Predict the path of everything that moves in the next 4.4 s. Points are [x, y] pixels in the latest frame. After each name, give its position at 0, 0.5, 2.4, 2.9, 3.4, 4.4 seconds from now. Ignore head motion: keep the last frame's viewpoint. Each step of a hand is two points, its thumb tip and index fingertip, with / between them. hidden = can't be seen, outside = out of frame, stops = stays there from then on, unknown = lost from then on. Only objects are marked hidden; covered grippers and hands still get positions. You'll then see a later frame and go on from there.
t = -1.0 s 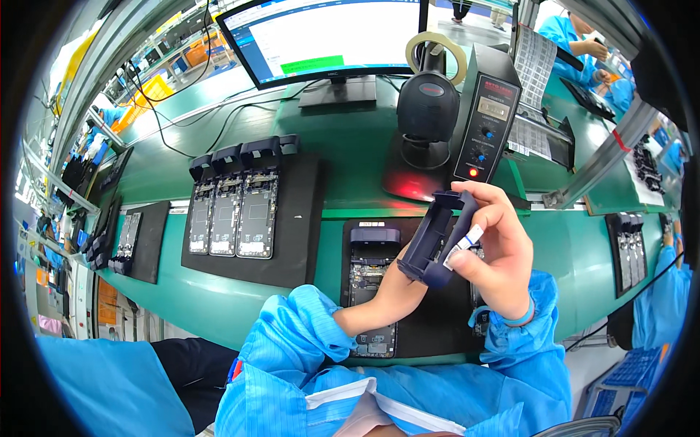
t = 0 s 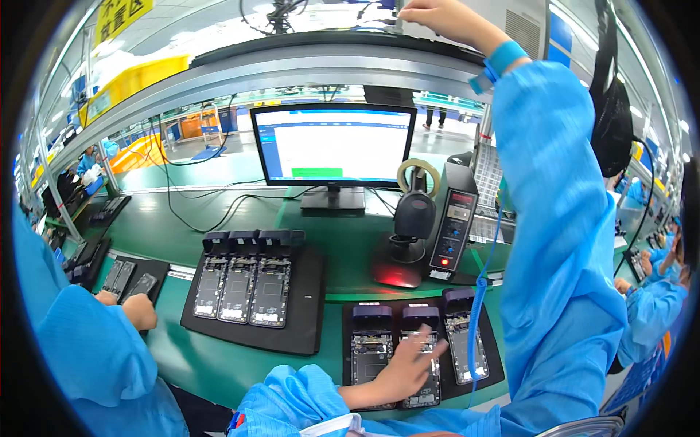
dark purple handheld terminal housing: [464, 336] [464, 336] [464, 336] [456, 338] [440, 340] [356, 252]
left hand: [428, 371]/[443, 343] [428, 386]/[443, 368] [452, 342]/[445, 334] [444, 336]/[434, 328] [449, 358]/[455, 349] [363, 253]/[371, 249]
right hand: [400, 15]/[406, 18] [357, 22]/[376, 34] [641, 352]/[623, 303] [439, 303]/[440, 288] [480, 258]/[480, 254] [461, 239]/[457, 254]

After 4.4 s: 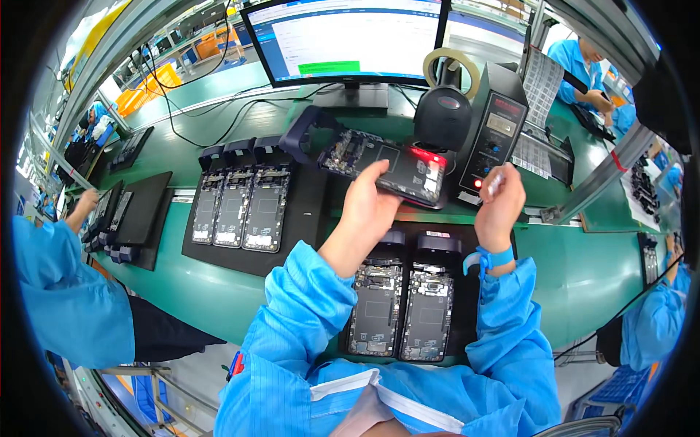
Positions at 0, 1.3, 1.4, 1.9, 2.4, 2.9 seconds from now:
dark purple handheld terminal housing: [370, 162] [438, 236] [439, 246] [471, 263] [498, 315] [492, 316]
small white barcode label: [494, 184] [495, 255] [489, 263] [465, 184] [505, 248] [505, 250]
left hand: [381, 162]/[392, 158] [424, 259]/[423, 205] [426, 261]/[421, 207] [397, 321]/[386, 264] [368, 354]/[354, 304] [367, 362]/[360, 311]
right hand: [508, 164]/[500, 182] [476, 278]/[500, 239] [478, 284]/[514, 233] [484, 280]/[493, 247] [505, 312]/[512, 298] [504, 310]/[510, 299]

